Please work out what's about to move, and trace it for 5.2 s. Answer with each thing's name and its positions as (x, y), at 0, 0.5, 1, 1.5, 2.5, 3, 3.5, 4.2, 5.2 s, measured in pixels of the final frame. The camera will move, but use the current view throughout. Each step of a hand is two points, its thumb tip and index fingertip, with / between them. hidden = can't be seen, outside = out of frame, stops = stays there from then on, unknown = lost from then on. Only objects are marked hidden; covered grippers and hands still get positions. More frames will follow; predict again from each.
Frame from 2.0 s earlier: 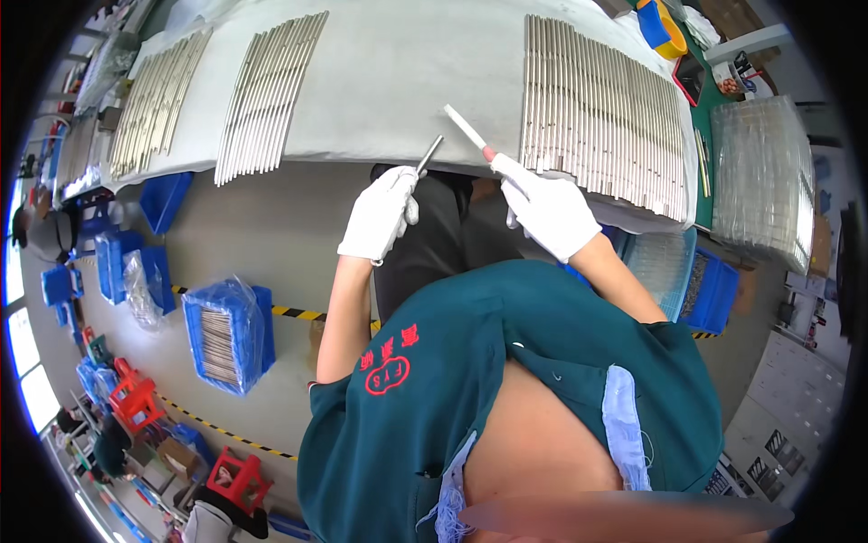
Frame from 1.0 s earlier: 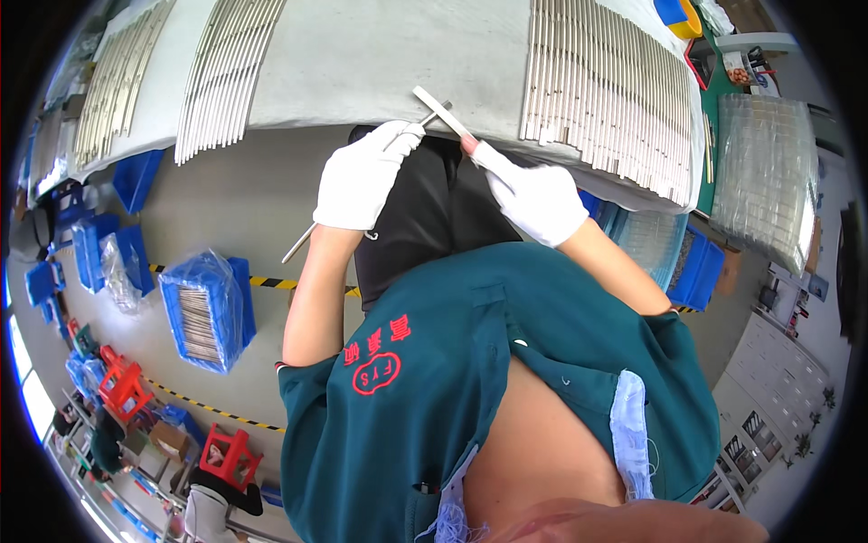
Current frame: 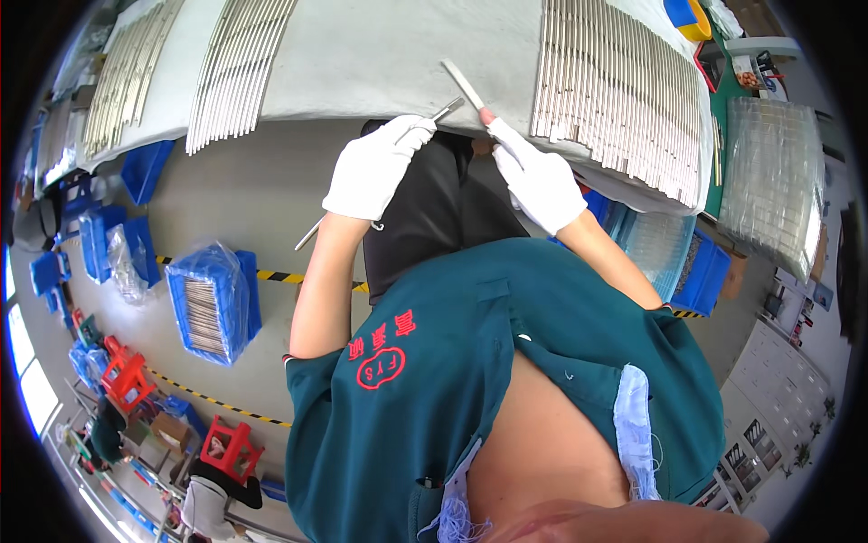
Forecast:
flat metal hand file: (475, 99) (466, 121) (464, 99) (477, 103) (487, 105) (460, 110) (452, 92) (463, 102) hidden
thin metal rod: (374, 167) (378, 166) (377, 165) (383, 163) (436, 178) (436, 184) (437, 182) (437, 176) (443, 87)
left hand: (424, 138)/(427, 128) (424, 130)/(431, 130) (428, 129)/(434, 130) (429, 129)/(436, 130) (445, 136)/(461, 135) (440, 133)/(455, 136) (440, 131)/(454, 138) (439, 132)/(450, 144) (479, 105)/(509, 71)
right hand: (506, 170)/(499, 151) (507, 174)/(480, 141) (499, 164)/(473, 127) (504, 168)/(487, 137) (507, 178)/(496, 146) (493, 173)/(473, 131) (484, 161)/(461, 115) (485, 170)/(466, 125) (476, 168)/(469, 127)

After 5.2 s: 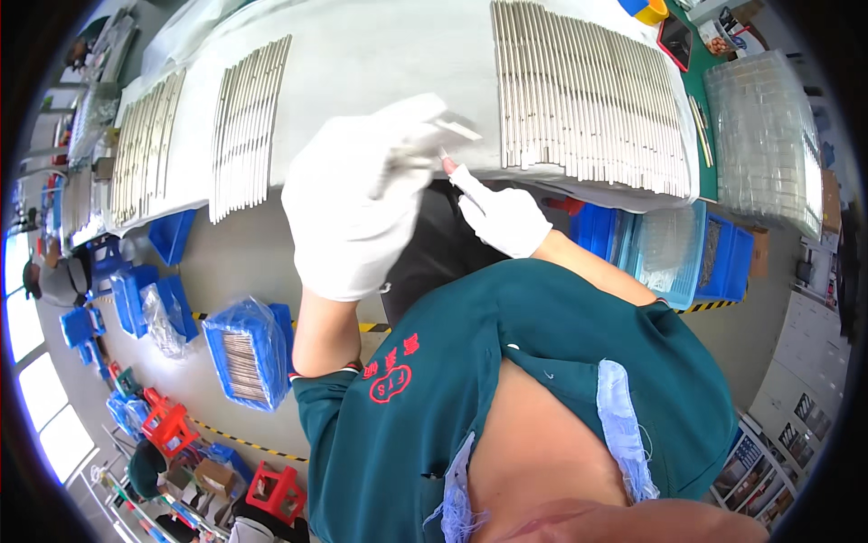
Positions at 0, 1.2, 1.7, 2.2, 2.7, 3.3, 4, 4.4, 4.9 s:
flat metal hand file: hidden (440, 124) (487, 110) outside outside outside (622, 14) (618, 23) (527, 2)
thin metal rod: hidden (276, 120) (340, 106) (389, 98) (389, 98) (389, 98) (389, 98) (389, 98) (389, 91)
bunch of metal rods: (526, 83) (526, 83) (526, 83) (520, 86) (508, 114) (529, 95) (634, 108) (634, 107) (653, 110)
left hand: (428, 159)/(444, 124) (334, 109)/(310, 106) (409, 99)/(391, 84) (513, 175)/(517, 143) (473, 143)/(508, 169) (550, 138)/(542, 154) (655, 139)/(628, 117) (598, 124)/(588, 97) (394, 61)/(386, 65)
right hand: (467, 206)/(453, 169) (461, 180)/(449, 146) (498, 184)/(492, 132) (504, 15)/(495, 5) (481, 21)/(483, 16) (490, 30)/(492, 12) (609, 56)/(612, 25) (613, 64)/(617, 40) (561, 55)/(545, 33)

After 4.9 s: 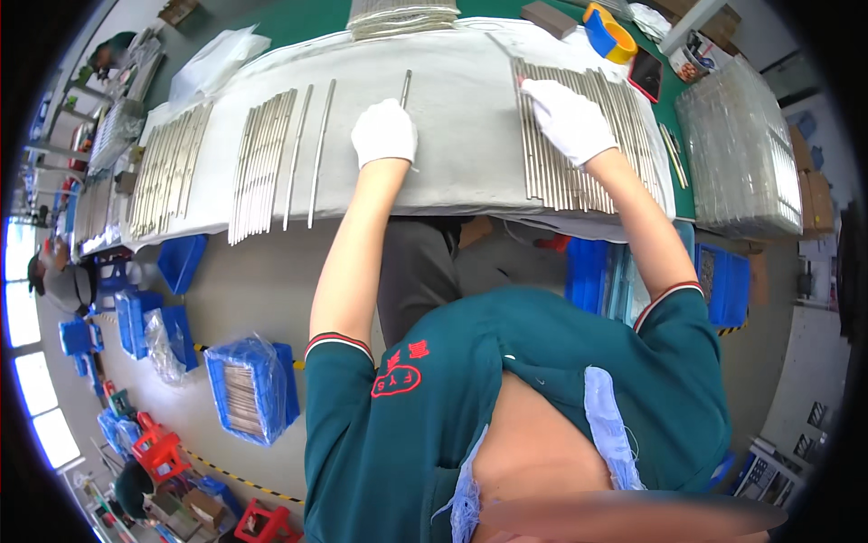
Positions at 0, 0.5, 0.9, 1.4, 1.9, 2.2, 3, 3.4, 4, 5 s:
flat metal hand file: (510, 57) (488, 137) (479, 152) (470, 195) (462, 199) (447, 197) (464, 207) (468, 193) (455, 205) (460, 209)
thin metal rod: (395, 138) (404, 191) (387, 234) (382, 253) (381, 255) (385, 256) (385, 259) (390, 253) stops
left hand: (399, 113)/(392, 116) (420, 181)/(421, 170) (419, 207)/(415, 201) (423, 219)/(417, 217) (427, 224)/(425, 214) (425, 222)/(426, 214) (426, 227)/(429, 214) stops
right hand: (540, 102)/(526, 84) (526, 167)/(504, 138) (517, 187)/(496, 160) (504, 240)/(482, 204) (505, 240)/(477, 214) (494, 240)/(464, 206) (507, 245)/(479, 221) (506, 236)/(486, 215) (497, 242)/(467, 213) (502, 246)/(474, 219)

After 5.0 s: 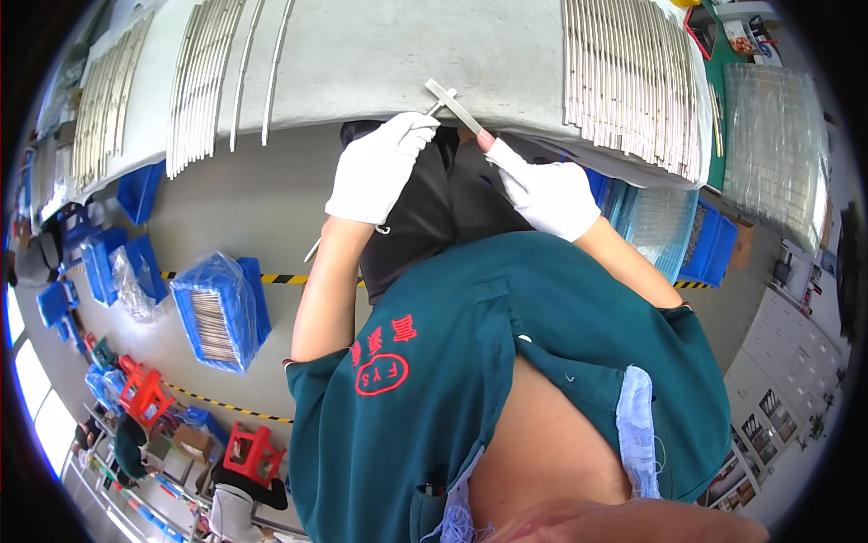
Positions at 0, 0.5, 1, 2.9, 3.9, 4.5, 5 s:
flat metal hand file: (465, 117) (468, 77) (481, 91) (472, 77) (731, 102) (634, 59) (627, 45)
thin metal rod: (373, 171) (395, 163) (447, 164) (447, 164) hidden hidden hidden
thin metal rod: (274, 60) (274, 60) (274, 60) (274, 60) (277, 42) (349, 40) (413, 142)
left hand: (427, 137)/(430, 124) (432, 135)/(441, 132) (456, 124)/(472, 128) (459, 127)/(473, 124) (321, 51)/(284, 32) (352, 19)/(359, 17) (429, 112)/(445, 127)
right hand: (512, 168)/(483, 133) (508, 148)/(479, 117) (504, 162)/(489, 115) (497, 142)/(479, 92) (676, 111)/(670, 98) (638, 128)/(633, 98) (628, 133)/(620, 114)

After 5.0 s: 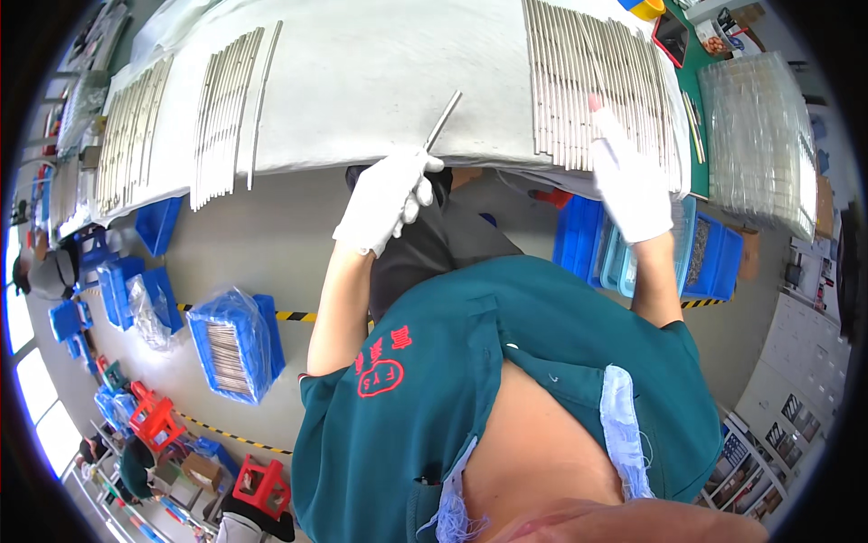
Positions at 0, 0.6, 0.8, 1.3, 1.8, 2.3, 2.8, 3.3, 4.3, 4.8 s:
flat metal hand file: (591, 71) (487, 136) (480, 144) (475, 158) (472, 132) (471, 153) (463, 146) (473, 151) (469, 155) (475, 137)
thin metal rod: (403, 183) (395, 200) (389, 203) (387, 201) (387, 201) (391, 200) (392, 196) (393, 196) (411, 206) (441, 208)
left hand: (418, 156)/(434, 168) (421, 177)/(429, 181) (422, 176)/(428, 171) (421, 186)/(423, 165) (420, 186)/(425, 166) (415, 195)/(427, 176) (421, 175)/(427, 170) (423, 182)/(428, 171) (434, 177)/(443, 170) (454, 176)/(465, 170)
right hand: (601, 154)/(592, 138) (523, 197)/(502, 162) (522, 202)/(501, 165) (520, 201)/(491, 174) (516, 194)/(503, 174) (512, 205)/(487, 170) (509, 203)/(479, 170) (512, 200)/(490, 167) (510, 201)/(479, 171) (506, 197)/(496, 183)

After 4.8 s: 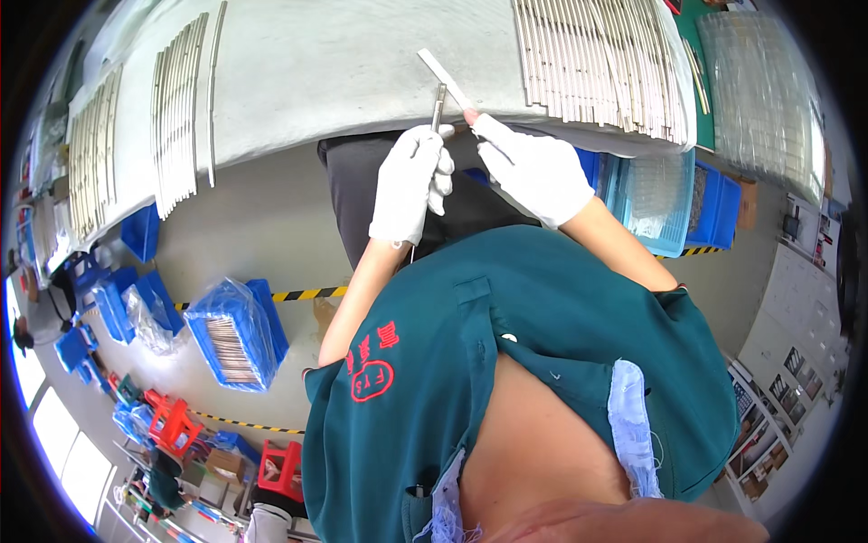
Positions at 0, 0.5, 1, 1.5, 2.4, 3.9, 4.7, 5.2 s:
flat metal hand file: (456, 91) (447, 91) (439, 78) (467, 91) (445, 73) (471, 116) (494, 55) (663, 46)
thin metal rod: (425, 172) (427, 175) (431, 175) (432, 168) (431, 168) (392, 162) (431, 197) hidden
left hand: (435, 136)/(447, 128) (433, 124)/(445, 129) (438, 129)/(450, 126) (434, 124)/(449, 126) (433, 124)/(449, 125) (428, 126)/(442, 130) (490, 180)/(489, 163) (251, 78)/(219, 77)
right hand: (496, 154)/(484, 139) (480, 157)/(458, 107) (473, 156)/(462, 129) (487, 168)/(467, 124) (468, 151)/(452, 96) (516, 159)/(484, 125) (538, 132)/(517, 135) (649, 91)/(651, 79)

